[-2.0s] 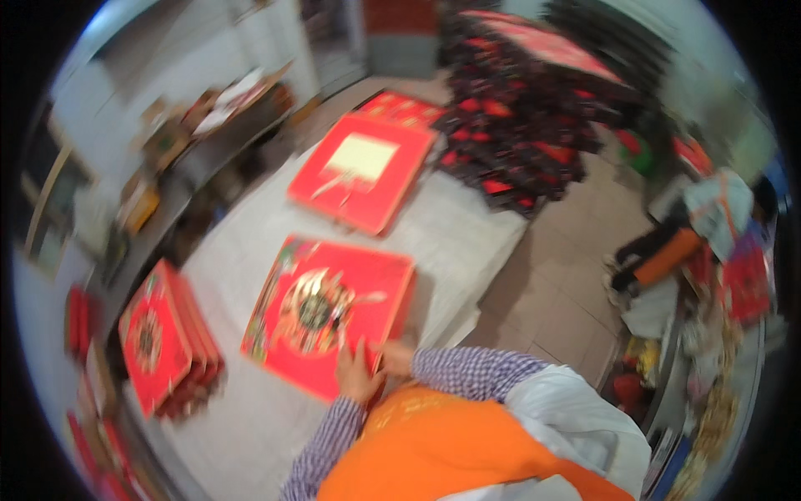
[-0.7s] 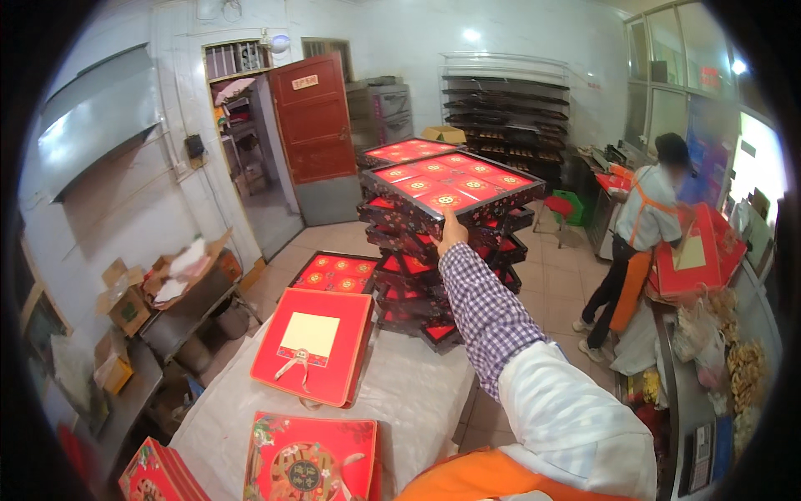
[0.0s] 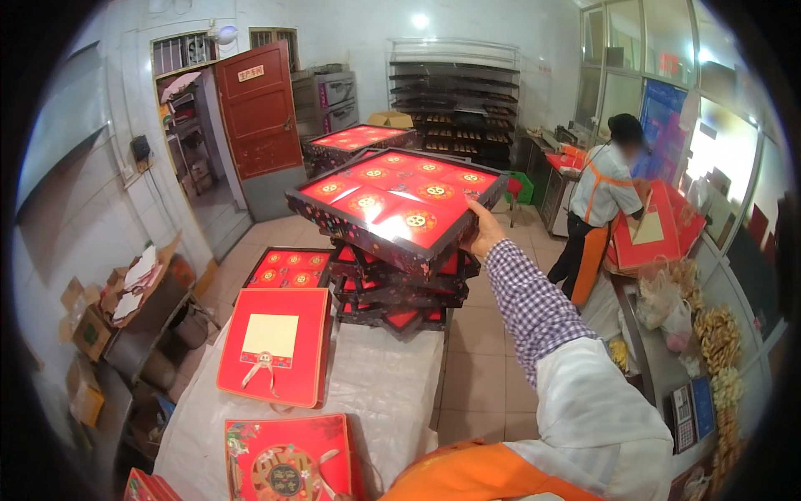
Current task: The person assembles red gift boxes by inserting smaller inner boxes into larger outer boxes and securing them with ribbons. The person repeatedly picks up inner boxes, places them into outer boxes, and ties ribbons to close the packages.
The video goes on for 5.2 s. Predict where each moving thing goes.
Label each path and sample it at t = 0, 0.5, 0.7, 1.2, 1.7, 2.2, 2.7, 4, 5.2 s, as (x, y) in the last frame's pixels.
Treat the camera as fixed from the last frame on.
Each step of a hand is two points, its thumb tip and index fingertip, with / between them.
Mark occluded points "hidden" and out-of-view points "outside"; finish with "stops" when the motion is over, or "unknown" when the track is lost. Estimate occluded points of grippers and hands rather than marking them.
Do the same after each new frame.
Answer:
red gift bag with ribbon handles: (288, 466) (284, 477) (281, 482) (257, 466) (245, 399) (253, 381) (267, 351) (289, 371) (285, 375)
black tray of small red boxes: (398, 200) (410, 251) (408, 300) (402, 379) (409, 388) (416, 395) (409, 402) (420, 390) (410, 412)
left hand: (349, 495)/(338, 491) outside outside outside/(296, 498) (249, 432)/(249, 431) (264, 420)/(263, 408) (288, 395)/(284, 385) (304, 432)/(304, 417) (274, 462)/(278, 443)
right hand: (466, 200)/(456, 206) (456, 288)/(459, 277) (472, 344)/(474, 328) (506, 424)/(494, 415) (504, 424)/(493, 420) (506, 425)/(498, 418) (502, 418)/(491, 412) (502, 404)/(497, 400) (505, 415)/(497, 420)

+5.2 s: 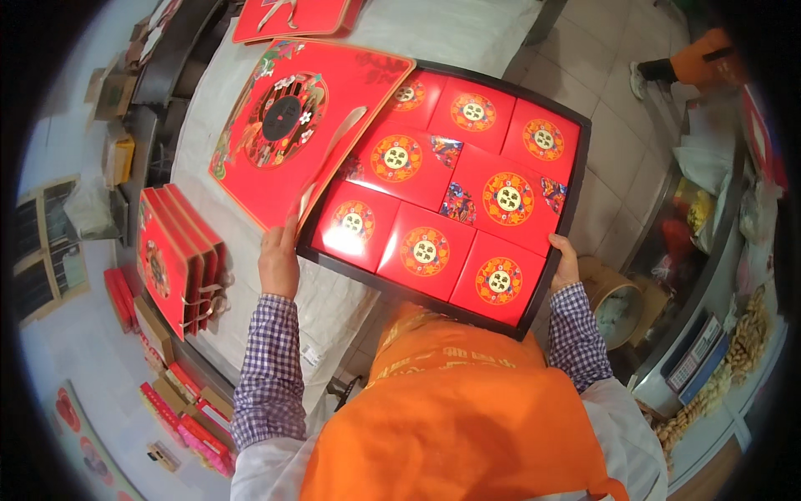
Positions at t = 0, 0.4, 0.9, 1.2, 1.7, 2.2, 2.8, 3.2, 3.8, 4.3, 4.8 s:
red gift bag with ribbon handles: (298, 128) (292, 129) (296, 129) (304, 125) (294, 124) (310, 126) (312, 131) (306, 120) (306, 122) (318, 117) (323, 122)
left hand: (286, 242)/(290, 218) (287, 254)/(289, 220) (316, 253)/(302, 229) (330, 182)/(307, 176) (367, 208)/(367, 188) (282, 202)/(296, 203) (275, 200)/(290, 198) (268, 190)/(283, 188) (265, 187)/(283, 185) (278, 198)/(299, 196) (286, 205)/(308, 204)
right hand: (551, 233)/(541, 227) (552, 235)/(541, 230) (553, 229)/(546, 223) (554, 230)/(551, 214) (548, 231)/(542, 224) (551, 233)/(541, 226) (553, 235)/(543, 230) (550, 231)/(538, 222) (550, 231)/(538, 222) (517, 252)/(508, 246) (529, 128)/(528, 106)

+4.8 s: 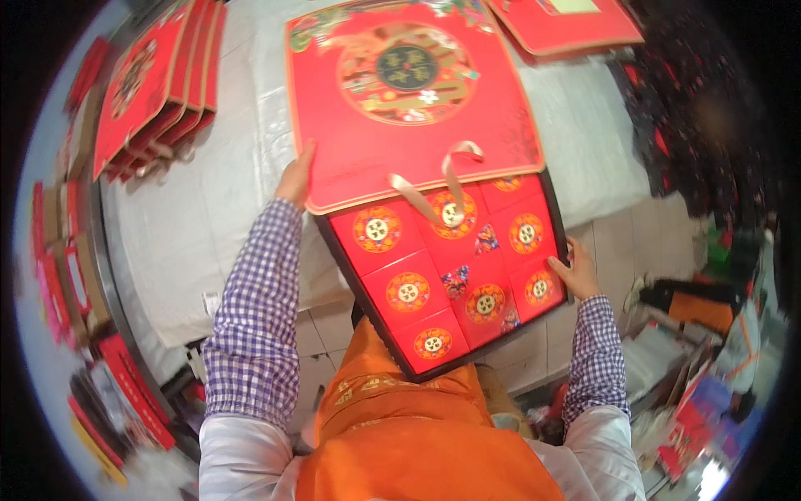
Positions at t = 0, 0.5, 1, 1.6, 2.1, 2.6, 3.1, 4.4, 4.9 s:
red gift bag with ribbon handles: (411, 100) (411, 92) (418, 83) (421, 107) (421, 140) (417, 161) (418, 178) (387, 39) (371, 19)
black tray of small red boxes: (451, 244) (465, 237) (463, 236) (460, 247) (458, 268) (460, 290) (468, 305) (383, 28) outside
left hand: (308, 140)/(322, 154) (317, 128)/(326, 141) (314, 119)/(326, 136) (326, 176)/(324, 184) (324, 202)/(327, 197) (327, 229)/(325, 221) (331, 267)/(333, 260) (87, 200)/(144, 180) (174, 152)/(216, 125)
right hand: (554, 260)/(565, 242) (555, 244)/(553, 243) (554, 249)/(551, 249) (550, 256)/(549, 253) (544, 150)/(535, 156) (544, 152)/(524, 158) (540, 167)/(527, 180) (664, 101)/(645, 13) (609, 78)/outside

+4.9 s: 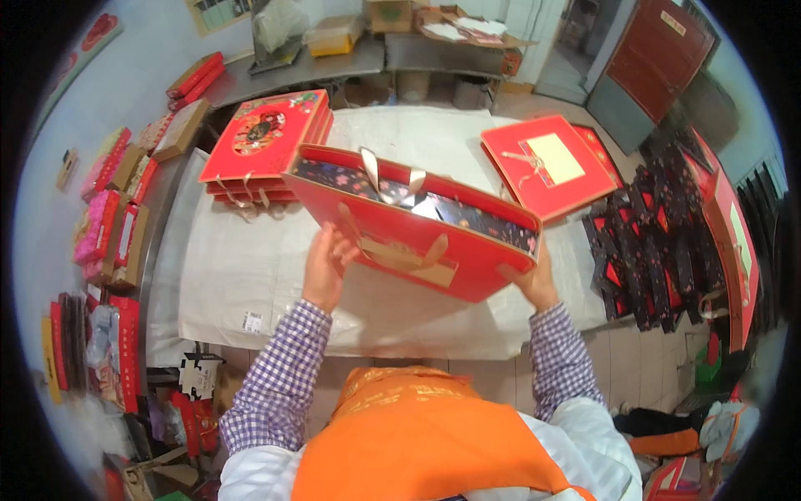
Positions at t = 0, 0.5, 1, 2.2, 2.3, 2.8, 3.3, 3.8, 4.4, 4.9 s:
red gift bag with ribbon handles: (413, 225) (384, 230) (324, 189) (251, 127) (253, 127) (252, 126) (256, 119) stops
black tray of small red boxes: (419, 207) (383, 226) (291, 259) hidden hidden hidden hidden hidden hidden hidden
left hand: (327, 228)/(342, 226) (380, 254)/(409, 261) (310, 223)/(335, 221) (229, 168)/(238, 166) (225, 170)/(234, 169) (220, 178)/(222, 177) (240, 228)/(244, 229) (336, 265)/(338, 269) (456, 231)/(452, 221) (596, 213)/(603, 200)
right hand: (497, 264)/(520, 221) (459, 288)/(480, 249) (373, 244)/(360, 226) (272, 159)/(266, 153) (274, 159)/(268, 153) (277, 171)/(270, 161) (302, 228)/(292, 212) (396, 346)/(397, 334) (442, 413)/(446, 407) (686, 362)/(706, 363)

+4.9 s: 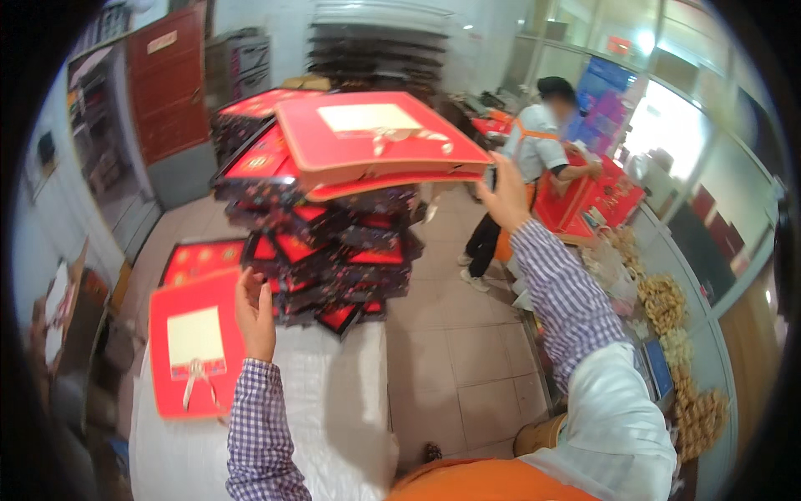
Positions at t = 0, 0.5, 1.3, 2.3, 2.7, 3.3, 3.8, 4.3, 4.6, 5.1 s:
red gift bag with ribbon handles: (376, 138) (387, 143) (360, 126) outside outside outside stops
black tray of small red boxes: (282, 160) (282, 160) (282, 160) (282, 160) (303, 261) (303, 272) (336, 361) (356, 479) (363, 492) (366, 493)
left hand: (269, 288)/(254, 270) (309, 190)/(304, 151) (228, 270)/(212, 240) outside outside (320, 378)/(323, 364) (329, 440)/(316, 424) outside outside outside
right hand: (485, 185)/(496, 155) (501, 150)/(491, 160) (467, 105)/(456, 86) outside (386, 314)/(394, 297) (382, 308)/(374, 303) (412, 441)/(411, 412) (500, 422)/(468, 422) (479, 430)/(462, 421) (450, 440)/(438, 426)

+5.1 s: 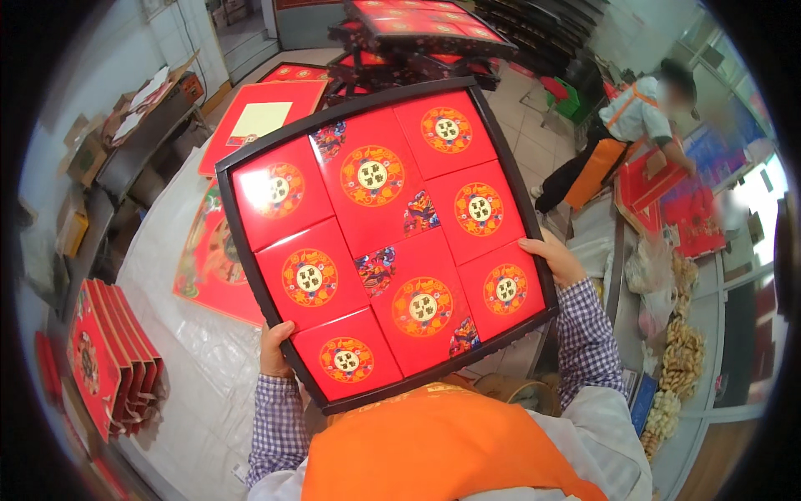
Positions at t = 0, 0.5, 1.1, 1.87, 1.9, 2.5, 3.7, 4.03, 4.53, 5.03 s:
red gift bag with ribbon handles: (219, 257) (219, 257) (219, 257) (225, 235) (226, 234) (232, 225) (248, 245) (244, 253) (236, 235) (219, 256)
black tray of small red boxes: (388, 240) (391, 235) (416, 303) (392, 324) (392, 323) (390, 324) (387, 331) (387, 328) (376, 331) (389, 327)
left hand: (287, 325)/(292, 298) (289, 321)/(292, 301) (339, 422)/(351, 392) (264, 298)/(271, 264) (262, 298)/(270, 265) (249, 288)/(251, 272) (268, 330)/(276, 305) (266, 349)/(272, 321) (277, 346)/(284, 315) (310, 342)/(303, 321)
right hand: (520, 238)/(508, 228) (509, 210)/(508, 213) (491, 221)/(508, 229) (458, 255)/(485, 264) (458, 255)/(485, 264) (449, 242)/(471, 250) (435, 233)/(454, 237) (442, 236)/(455, 241) (459, 244)/(469, 248) (485, 253)/(492, 238)

